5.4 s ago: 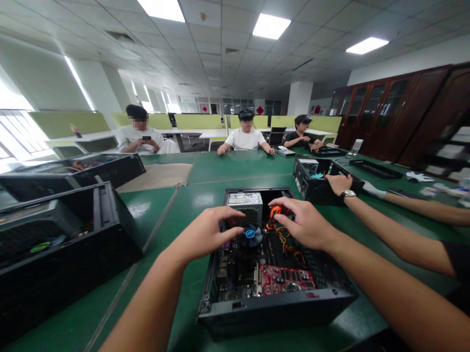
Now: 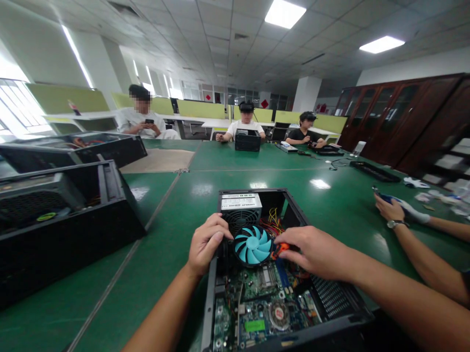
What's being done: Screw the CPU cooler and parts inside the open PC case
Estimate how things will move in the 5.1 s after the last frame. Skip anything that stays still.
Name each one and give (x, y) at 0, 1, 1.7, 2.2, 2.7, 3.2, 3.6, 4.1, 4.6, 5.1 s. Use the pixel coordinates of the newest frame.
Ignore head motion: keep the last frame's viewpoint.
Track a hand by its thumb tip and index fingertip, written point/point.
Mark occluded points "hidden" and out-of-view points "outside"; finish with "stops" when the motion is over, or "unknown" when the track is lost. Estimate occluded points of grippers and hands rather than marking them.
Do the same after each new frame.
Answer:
orange and black screwdriver: (280, 251) (328, 281) (249, 243) (227, 251) (234, 260) (235, 259) (235, 261) (236, 259) (307, 180) (332, 288)
open PC case with red graphics card: (248, 141) (248, 141) (248, 141) (248, 141) (248, 141) (248, 141) (248, 141) (248, 141) (319, 180) (278, 231)
open PC case with teal fan: (272, 274) (263, 272) (245, 214) (245, 138) stops
left hand: (224, 233)/(234, 244) (215, 237)/(228, 252) (176, 220)/(181, 216) (186, 218)/(190, 217) (195, 217)/(197, 220) (198, 217)/(200, 221) (200, 219)/(202, 224) (203, 218)/(204, 225) (203, 217)/(206, 227) (197, 213)/(197, 201)
right hand: (280, 254)/(277, 251) (302, 258)/(287, 234) (257, 225)/(242, 226) (221, 257)/(222, 241) (227, 268)/(226, 254) (228, 268)/(225, 255) (227, 270)/(224, 257) (230, 267)/(226, 255) (298, 174)/(304, 177) (319, 297)/(299, 280)

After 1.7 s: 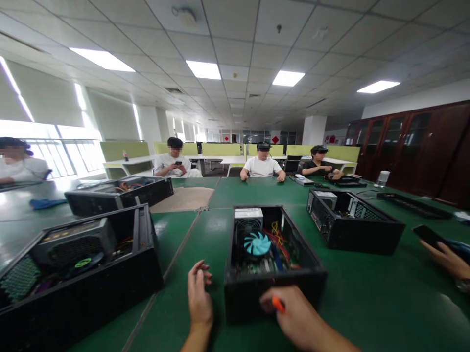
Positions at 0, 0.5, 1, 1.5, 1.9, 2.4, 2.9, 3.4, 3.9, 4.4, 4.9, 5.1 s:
orange and black screwdriver: (278, 305) (251, 312) (260, 326) (261, 325) (261, 327) (262, 324) (335, 219) outside (343, 289) (307, 277) (305, 291) (318, 312)
open PC case with red graphics card: (352, 221) (352, 221) (352, 221) (352, 221) (352, 221) (352, 221) (352, 221) (311, 302) (300, 346) (295, 339) (297, 339) (299, 344)
open PC case with teal fan: (268, 259) (313, 210) stops
left hand: (201, 267)/(204, 261) (210, 265)/(213, 262) (218, 263)/(219, 265) (221, 264)/(222, 267) (223, 265)/(224, 271) (226, 264)/(226, 273) (226, 264)/(228, 276) (224, 264)/(223, 248) (211, 294)/(219, 320) stops
right hand: (285, 279)/(269, 279) (245, 319)/(245, 296) (253, 338)/(250, 314) (253, 338)/(249, 316) (253, 342)/(248, 319) (256, 337)/(250, 316) (324, 213)/(331, 216) outside (331, 292)/(334, 276) (305, 284)/(295, 268) (307, 306)/(294, 291) (321, 316)/(308, 307)

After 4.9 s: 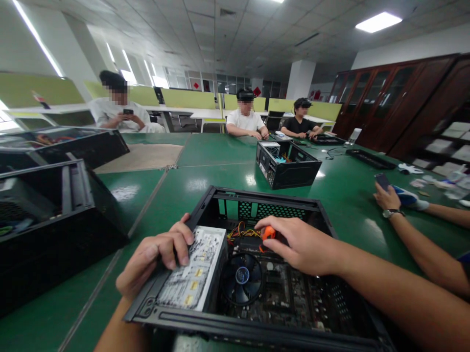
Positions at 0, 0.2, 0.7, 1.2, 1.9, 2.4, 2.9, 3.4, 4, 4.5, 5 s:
orange and black screwdriver: (267, 236) (276, 252) (312, 232) hidden hidden (247, 212) (254, 212) (272, 163) (243, 183) (124, 194) (267, 240)
open PC case with red graphics card: (253, 277) (254, 279) (255, 279) (255, 268) (234, 232) (239, 132) stops
open PC case with teal fan: (286, 164) (286, 164) (286, 164) (286, 164) (286, 164) (286, 164) (286, 164) (284, 165) (269, 179) (135, 193) (138, 191)
left hand: (158, 254)/(171, 274) (158, 253)/(171, 274) (151, 259)/(172, 272) (162, 295)/(151, 226) (153, 226)/(164, 219) (160, 226)/(170, 228) (177, 229)/(179, 233) (175, 228)/(178, 234) (204, 248)/(206, 252) (223, 260)/(227, 245) (204, 228)/(202, 242)
right hand: (267, 247)/(257, 236) (279, 254)/(267, 249) (321, 241)/(308, 241) unknown

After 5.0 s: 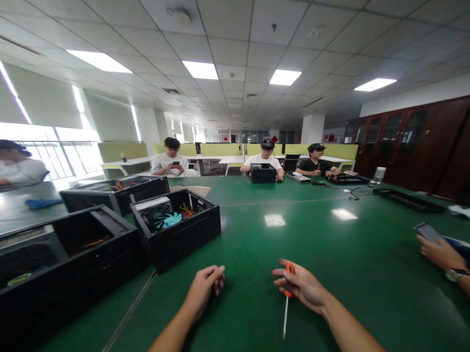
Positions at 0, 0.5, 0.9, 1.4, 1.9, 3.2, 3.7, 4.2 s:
orange and black screwdriver: (288, 288) (296, 294) (295, 295) (361, 275) (286, 274) (249, 274) hidden hidden
open PC case with red graphics card: (263, 173) (263, 173) (287, 214) (281, 251) hidden (291, 329) (270, 248) (261, 213)
left hand: (224, 266)/(221, 282) (241, 266)/(235, 279) (286, 226)/(281, 210) (282, 277)/(272, 271) unknown
right hand: (278, 269)/(276, 260) (280, 277)/(274, 276) (277, 287)/(270, 281) (369, 257)/(342, 231) (289, 274)/(276, 261) (248, 277)/(240, 268) unknown

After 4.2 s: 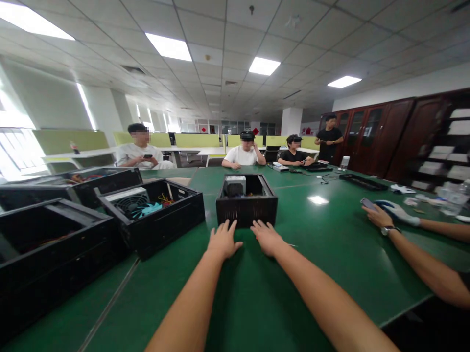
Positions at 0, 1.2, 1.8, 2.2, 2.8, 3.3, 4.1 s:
open PC case with red graphics card: (246, 200) (247, 164) stops
left hand: (242, 248)/(240, 240) (240, 250)/(242, 253) (241, 254)/(244, 256) stops

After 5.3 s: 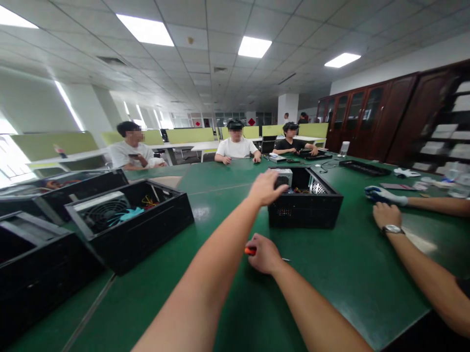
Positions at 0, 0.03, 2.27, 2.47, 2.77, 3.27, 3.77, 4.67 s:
orange and black screwdriver: (253, 251) (252, 250) (194, 323) (192, 318) (234, 318) (226, 302) (222, 296) (228, 295)
open PC case with red graphics card: (303, 198) (421, 256) (421, 256) (421, 256) (421, 256) (421, 256) (421, 256) (244, 220)
open PC case with teal fan: (134, 223) (134, 223) hidden outside (226, 335) (229, 302) (214, 173) (214, 173)
left hand: (281, 191)/(274, 179) (269, 186)/(262, 176) unknown
right hand: (243, 250)/(244, 243) (243, 250)/(244, 243) (200, 334)/(183, 323) (190, 333)/(179, 322) outside/(180, 331) unknown

